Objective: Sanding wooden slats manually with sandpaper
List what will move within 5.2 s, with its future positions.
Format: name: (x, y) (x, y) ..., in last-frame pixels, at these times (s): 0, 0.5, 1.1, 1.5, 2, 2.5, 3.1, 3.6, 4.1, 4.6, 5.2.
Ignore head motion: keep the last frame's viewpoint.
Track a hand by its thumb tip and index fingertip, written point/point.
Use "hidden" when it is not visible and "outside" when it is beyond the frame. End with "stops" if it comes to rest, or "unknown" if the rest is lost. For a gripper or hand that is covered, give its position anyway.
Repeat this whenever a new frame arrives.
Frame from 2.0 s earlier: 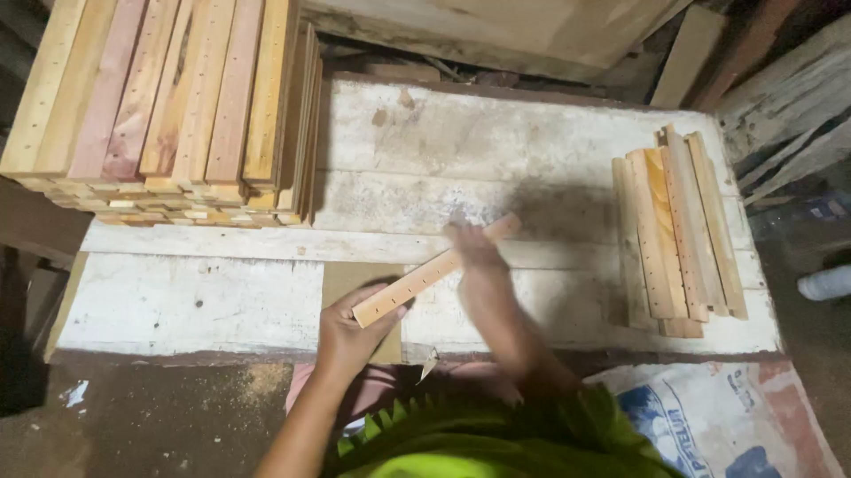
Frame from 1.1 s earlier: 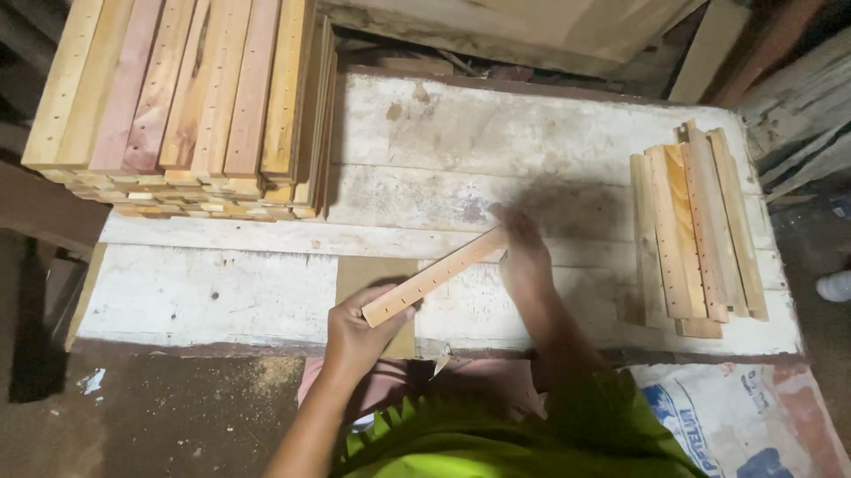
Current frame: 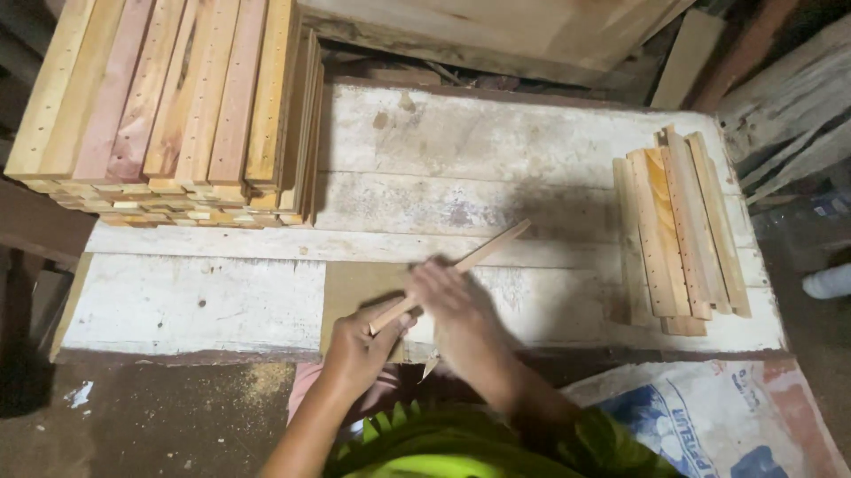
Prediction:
peach wooden slat with holes: (449, 275) (450, 275) (449, 277) (445, 273) (349, 199) (24, 32) (31, 55) (45, 57) stops
pale greenish wooden slat with holes: (628, 243) (628, 243) (628, 243) (628, 243) (628, 243) (628, 243) (628, 243) (628, 243) (628, 243) (615, 237) (576, 226)
small folded piece of sandpaper: (419, 280) (421, 277) (403, 294) (519, 225) (388, 216) (91, 32) (95, 29) (467, 222) (623, 285) (640, 300) (622, 295)
left hand: (406, 322)/(412, 296) (405, 320)/(409, 292) (406, 321)/(399, 291) (414, 319)/(397, 290) (259, 293)/(318, 302) (17, 160)/outside (37, 145)/outside (392, 256)/(379, 233) (595, 283)/(597, 265) (599, 308)/(611, 278) (556, 283)/(552, 250)
right hand: (448, 300)/(401, 278) (448, 298)/(407, 274) (442, 324)/(390, 291) (522, 237)/(514, 210) (362, 167)/(357, 178) outside/(86, 7) outside (494, 177)/(469, 179) (636, 274)/(648, 276) (648, 296)/(655, 300) (617, 298)/(614, 290)

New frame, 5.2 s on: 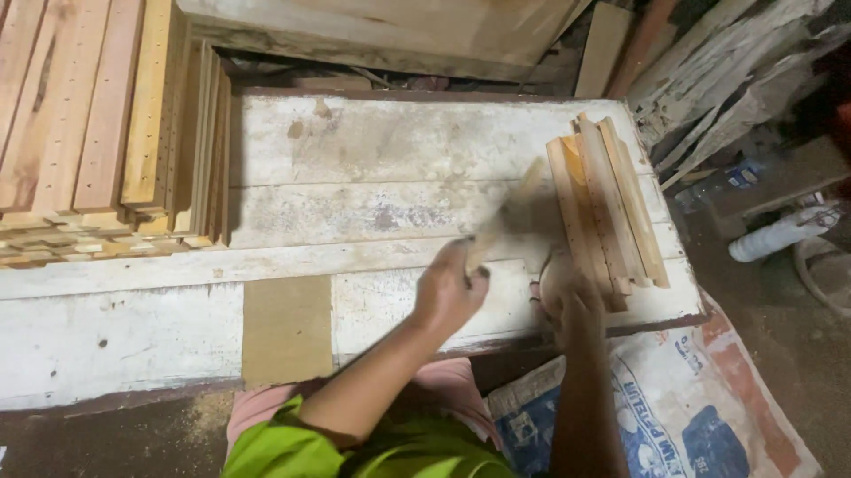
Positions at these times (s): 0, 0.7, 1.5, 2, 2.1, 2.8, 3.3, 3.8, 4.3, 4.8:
pale greenish wooden slat with holes: (503, 219) (404, 260) (393, 246) (378, 241) (379, 234) (368, 243) (364, 243) (362, 246) (368, 262) (364, 265)
small folded piece of sandpaper: (555, 281) (331, 299) (454, 202) (440, 194) (414, 201) (307, 267) (280, 285) (429, 195) (427, 205) (412, 210)
left hand: (486, 277)/(479, 245) (339, 311)/(327, 283) (337, 295)/(312, 265) (318, 302)/(295, 275) (319, 301)/(296, 273) (309, 307)/(285, 278) (302, 311)/(284, 285) (297, 294)/(288, 284) (314, 313)/(311, 291) (315, 314)/(312, 294)
right hand: (549, 285)/(547, 277) (367, 321)/(327, 296) (461, 233)/(457, 198) (452, 213)/(430, 184) (423, 229)/(401, 191) (353, 291)/(306, 259) (310, 302)/(274, 281) (439, 209)/(420, 185) (450, 227)/(426, 206) (421, 244)/(395, 214)

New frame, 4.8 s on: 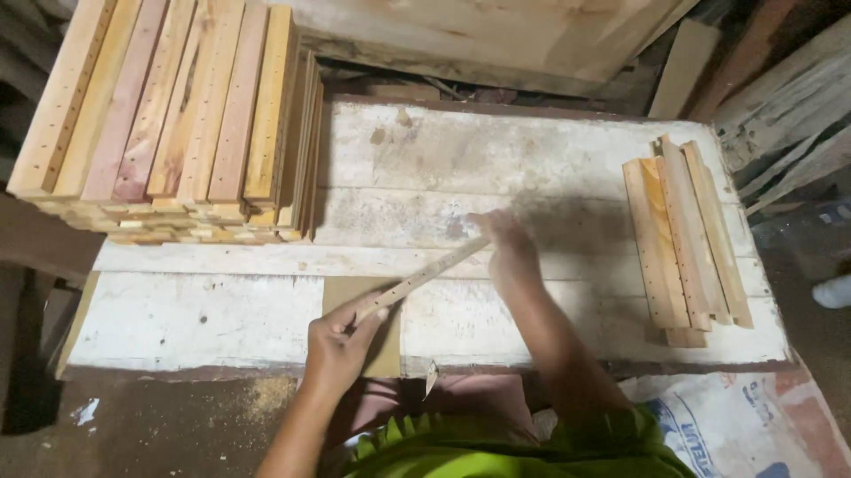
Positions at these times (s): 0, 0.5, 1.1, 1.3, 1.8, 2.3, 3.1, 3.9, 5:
small folded piece of sandpaper: (481, 222) (481, 221) (490, 216) (370, 279) (494, 229) (490, 228) (356, 308) (486, 218) (451, 252)
left hand: (393, 314)/(390, 294) (390, 309)/(387, 290) (387, 313)/(384, 291) (384, 309)/(386, 289) (387, 313)/(363, 283) (381, 339)/(368, 308) (380, 316)/(382, 321) (382, 317)/(371, 293) (385, 333)/(386, 307)
right hand: (487, 255)/(465, 224) (500, 238)/(476, 214) (501, 243)/(483, 209) (415, 307)/(373, 280) (508, 261)/(488, 223) (477, 222)/(483, 235) (410, 341)/(355, 306) (515, 247)/(475, 212) (475, 268)/(434, 252)

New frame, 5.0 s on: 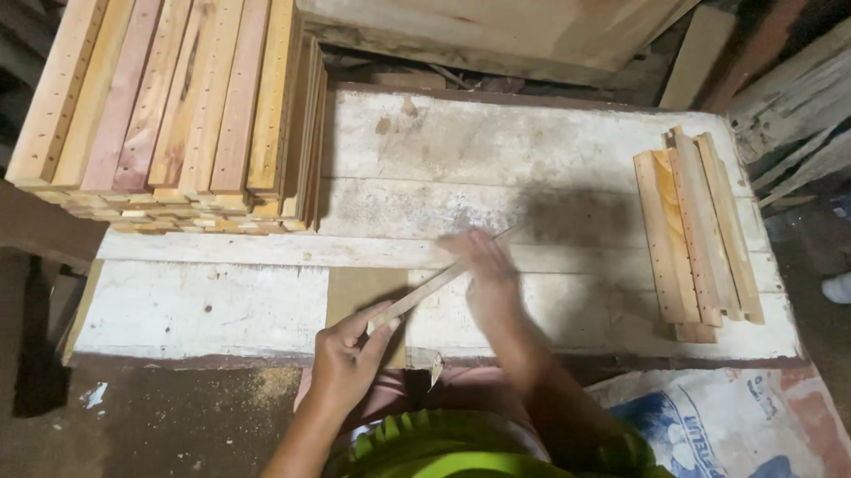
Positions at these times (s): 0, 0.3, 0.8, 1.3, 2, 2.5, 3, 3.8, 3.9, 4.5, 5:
pale greenish wooden slat with holes: (441, 279) (419, 240) (203, 104) (81, 66) (94, 86) stops
light orange wooden slat with holes: (658, 239) (658, 239) (658, 239) (658, 239) (658, 239) (658, 239) (640, 220) (578, 224) (529, 237) (494, 261) (483, 255)
small folded piece of sandpaper: (457, 246) (561, 214) (206, 131) (115, 75) (393, 215) (641, 266) (642, 271) (626, 280) (613, 266) (485, 237) (454, 241)
left hand: (391, 327)/(391, 301) (362, 304)/(364, 285) (214, 260)/(162, 248) (91, 156)/(33, 137) (356, 261)/(317, 225) (607, 277)/(606, 269) (634, 274)/(633, 267) (538, 267)/(524, 236) (477, 277)/(458, 248) (450, 308)/(433, 278) (432, 305)/(418, 277)
right hand: (481, 262)/(440, 246) (557, 208)/(551, 190) (158, 104)/(197, 82) (64, 56)/(120, 55) (401, 179)/(369, 178) (647, 277)/(658, 272) (648, 271)/(651, 278) (611, 277)/(644, 255) (618, 262)/(631, 245) (501, 261)/(474, 227) (477, 274)/(444, 232)

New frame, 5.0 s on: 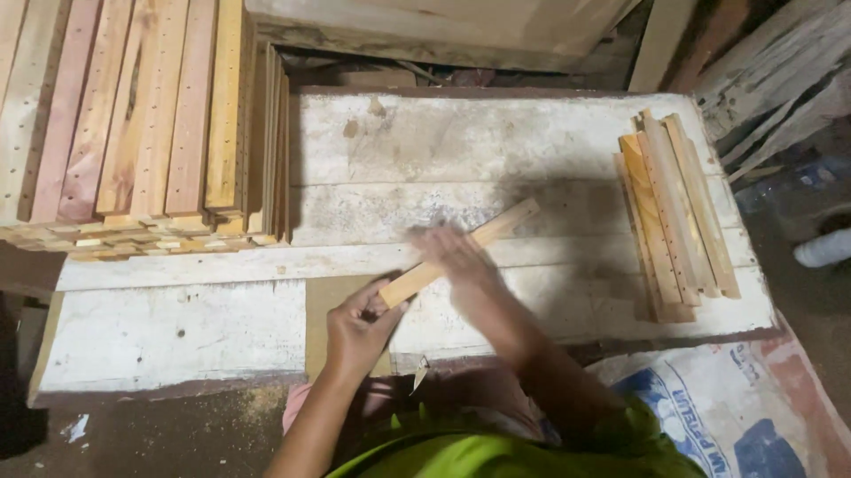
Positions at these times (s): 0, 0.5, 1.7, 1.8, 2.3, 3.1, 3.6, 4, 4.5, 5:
light orange wooden slat with holes: (455, 255) (438, 251) (410, 252) (410, 250) (403, 241) (418, 259) (417, 259) (415, 266) (413, 272) (408, 267)
small folded piece of sandpaper: (427, 242) (409, 246) (467, 185) (442, 200) (473, 186) (337, 273) (347, 274) (476, 215) (407, 246) (382, 255)
left hand: (409, 309)/(392, 282) (386, 309)/(372, 277) (371, 309)/(348, 278) (366, 307)/(342, 278) (350, 277)/(344, 270) (373, 307)/(374, 303) (369, 306)/(368, 289) (376, 314)/(354, 279) (367, 327)/(352, 293) (362, 325)/(346, 290)
right hand: (453, 273)/(416, 234) (468, 285)/(396, 245) (482, 207)/(466, 174) (451, 240)/(424, 204) (478, 209)/(470, 181) (366, 300)/(346, 269) (379, 300)/(361, 273) (494, 238)/(474, 212) (463, 282)/(393, 241) (442, 280)/(370, 249)

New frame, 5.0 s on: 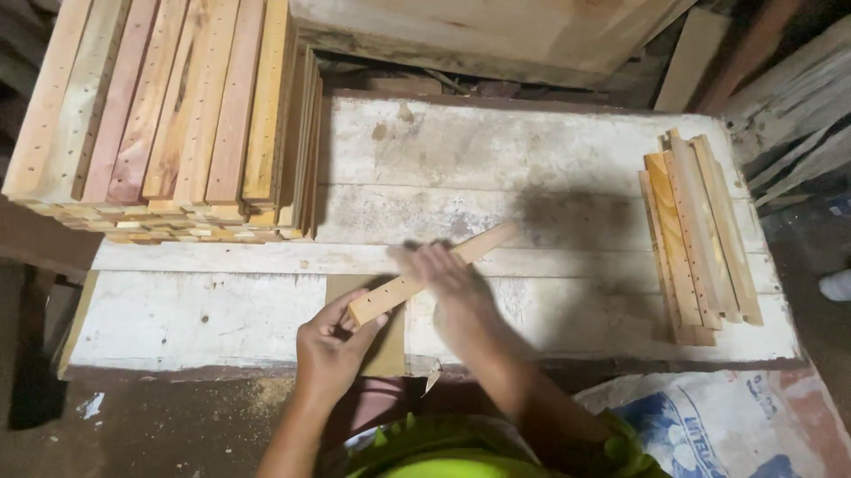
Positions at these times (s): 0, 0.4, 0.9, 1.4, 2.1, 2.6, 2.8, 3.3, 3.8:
light orange wooden slat with holes: (433, 270) (430, 274) (430, 270) (427, 273) (430, 273) (421, 278) (438, 284) (440, 271) (408, 232)
small folded piece of sandpaper: (404, 256) (345, 299) (384, 267) (410, 251) (368, 282) (482, 217) (339, 338) (358, 296) (547, 229)
left hand: (381, 323)/(368, 288) (374, 320)/(374, 323) (373, 327)/(356, 297) (378, 327)/(359, 296) (370, 327)/(362, 297) (375, 317)/(378, 298) (388, 326)/(392, 328) (381, 321)/(391, 311) (353, 303)/(357, 286)
right hand: (461, 285)/(393, 250) (412, 342)/(350, 303) (426, 299)/(379, 268) (449, 288)/(396, 247) (418, 299)/(359, 274) (508, 250)/(469, 207) (394, 352)/(356, 336) (402, 319)/(373, 292) (562, 205)/(544, 190)

